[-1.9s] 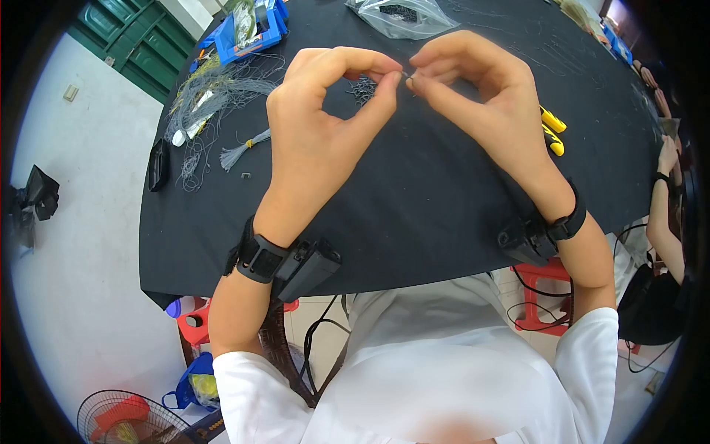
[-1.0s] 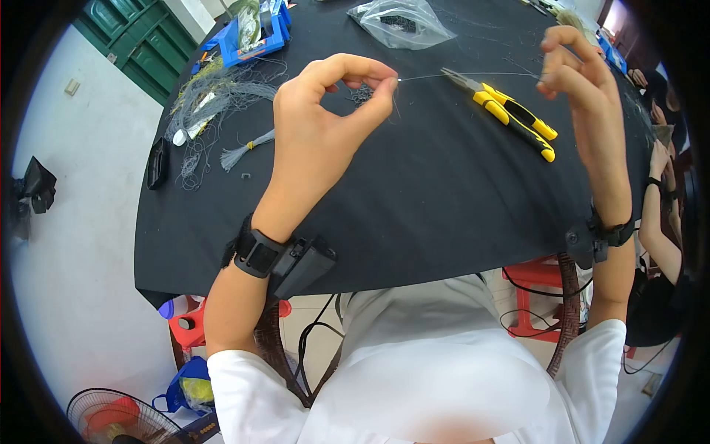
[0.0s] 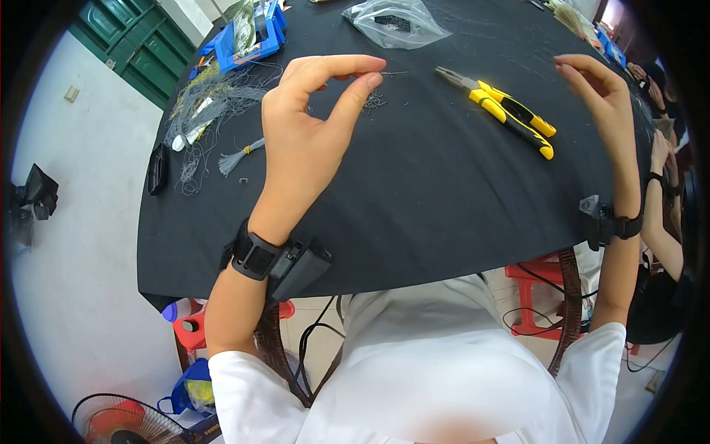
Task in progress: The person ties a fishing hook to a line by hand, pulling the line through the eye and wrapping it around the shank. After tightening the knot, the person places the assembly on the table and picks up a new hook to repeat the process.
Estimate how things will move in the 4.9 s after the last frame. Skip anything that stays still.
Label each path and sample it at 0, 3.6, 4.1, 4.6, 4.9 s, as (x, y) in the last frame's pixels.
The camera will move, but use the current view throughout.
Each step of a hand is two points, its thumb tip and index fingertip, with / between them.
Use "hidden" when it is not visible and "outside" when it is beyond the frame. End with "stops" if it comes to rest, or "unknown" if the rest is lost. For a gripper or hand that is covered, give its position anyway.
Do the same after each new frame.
thin fishing line with tied hook: (477, 69) (526, 71) stops
thin gray fishing line: hidden hidden hidden (580, 86) (613, 88)

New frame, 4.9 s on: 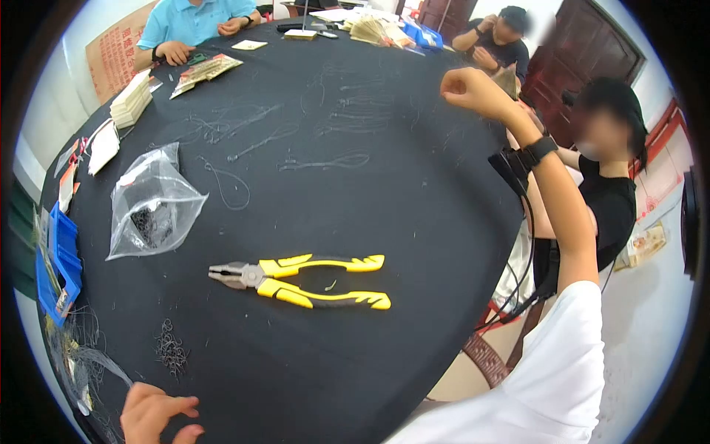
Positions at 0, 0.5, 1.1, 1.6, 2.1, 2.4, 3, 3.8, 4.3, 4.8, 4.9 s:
thin gray fishing line: (446, 111) hidden hidden hidden outside (211, 434) (208, 429) (218, 422) (214, 430) stops
left hand: (187, 424)/(182, 405) (208, 416)/(204, 401) outside (202, 438)/outside outside/(163, 434) (169, 429)/(202, 419) (174, 420)/(189, 417) (175, 421)/(189, 416) (174, 417)/(187, 410) (179, 419)/(191, 409) (181, 419)/(192, 408)
right hand: (447, 94)/(448, 91) (454, 64)/(451, 51) (475, 166)/(469, 158) (449, 181)/(450, 174) unknown

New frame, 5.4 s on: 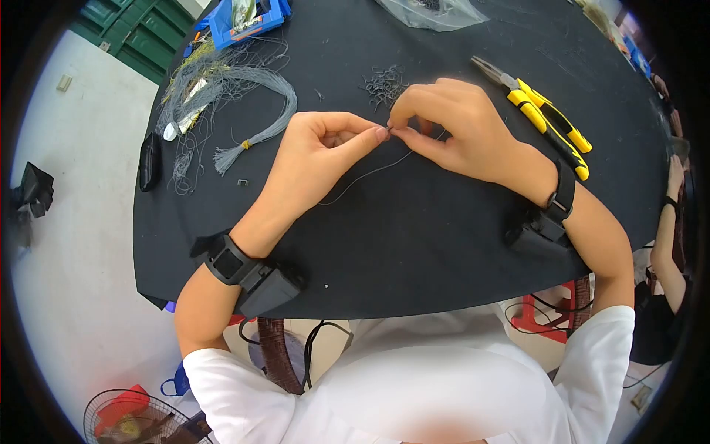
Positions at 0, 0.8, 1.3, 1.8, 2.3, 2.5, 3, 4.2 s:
left hand: (385, 135)/(382, 138) (388, 145)/(386, 150) (388, 144)/(386, 152) (386, 137)/(384, 144) (392, 134)/(391, 137) (386, 126)/(385, 130) (383, 126)/(382, 127) (390, 131)/(391, 132)
right hand: (408, 131)/(409, 123) (407, 141)/(396, 134) (405, 139)/(397, 139) (402, 143)/(405, 143) (403, 141)/(404, 140) (404, 133)/(398, 126) (406, 127)/(396, 121) (405, 138)/(406, 137)

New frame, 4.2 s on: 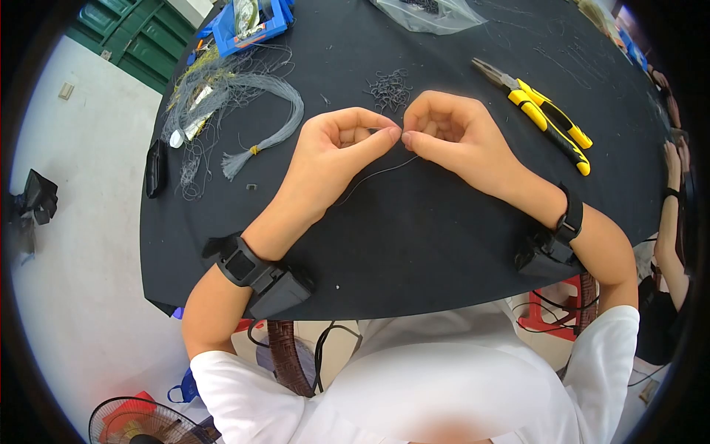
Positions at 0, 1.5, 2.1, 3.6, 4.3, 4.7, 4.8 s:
thin gray fishing line: (397, 166) (398, 168) (397, 168) (395, 164) (397, 163) (402, 160) (410, 156)
right hand: (411, 140)/(412, 139) (410, 132)/(406, 127) (410, 140)/(412, 136) (415, 142)/(414, 137) (418, 137)/(416, 134) (448, 121)/(439, 113) (463, 108)/(451, 99)

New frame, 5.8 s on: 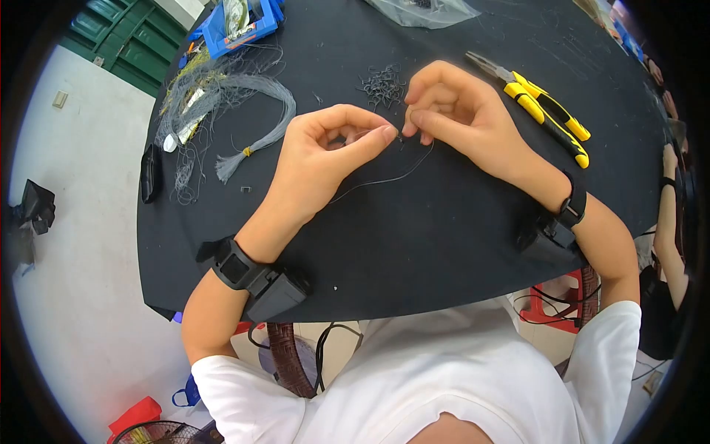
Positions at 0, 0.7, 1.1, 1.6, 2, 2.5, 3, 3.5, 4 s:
thin gray fishing line: (404, 176) (407, 188) (407, 189) (407, 189) (407, 189) (406, 189) (407, 189) (404, 173) (400, 193)
small dark fishing hook: (398, 135) (399, 133) (398, 133) (399, 135) (397, 134) (399, 135) (399, 133) (394, 121) (388, 121)
left hand: (384, 136)/(386, 133) (379, 136)/(384, 126) (380, 135)/(386, 127) (381, 138)/(387, 129) (379, 139)/(384, 130) (382, 139)/(388, 131) (381, 138)/(387, 127) (376, 125)/(382, 114) (377, 120)/(378, 110)
right hand: (421, 114)/(416, 104) (417, 136)/(420, 125) (418, 138)/(418, 126) (418, 140)/(418, 127) (418, 139)/(416, 127) (417, 141)/(417, 130) (418, 140)/(416, 127) (416, 127)/(411, 126) (411, 153)/(403, 148)

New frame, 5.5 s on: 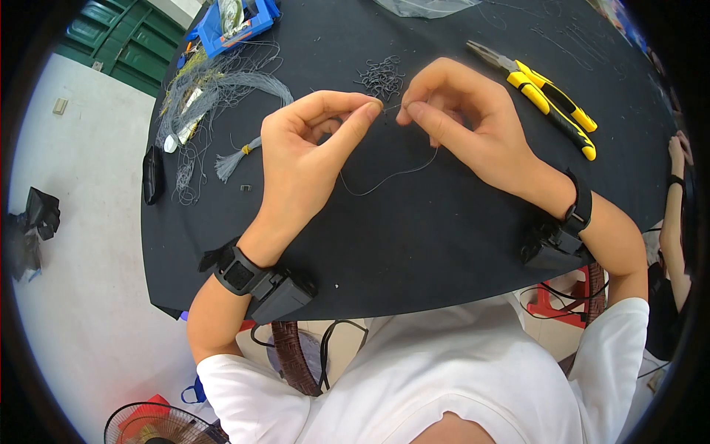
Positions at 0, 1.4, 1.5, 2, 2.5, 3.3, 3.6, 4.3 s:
thin gray fishing line: (402, 172) (413, 171) (413, 177) (398, 208) (402, 200) (424, 162) (419, 185) (416, 175)
small dark fishing hook: (384, 109) (405, 123) (405, 123) (393, 114) (392, 119) (412, 136) stops
left hand: (369, 114)/(370, 103) (384, 124)/(391, 114) (384, 122)/(391, 112) (375, 113)/(379, 98) (381, 120)/(384, 108) (390, 133)/(396, 120) (386, 127)/(393, 114) (393, 132)/(396, 119)
right hand: (418, 112)/(415, 106) (416, 111)/(418, 116) (410, 121)/(415, 126) (398, 159)/(404, 163) (402, 157)/(408, 153) (419, 102)/(424, 105) (414, 138)/(414, 144) (436, 121)/(430, 118)

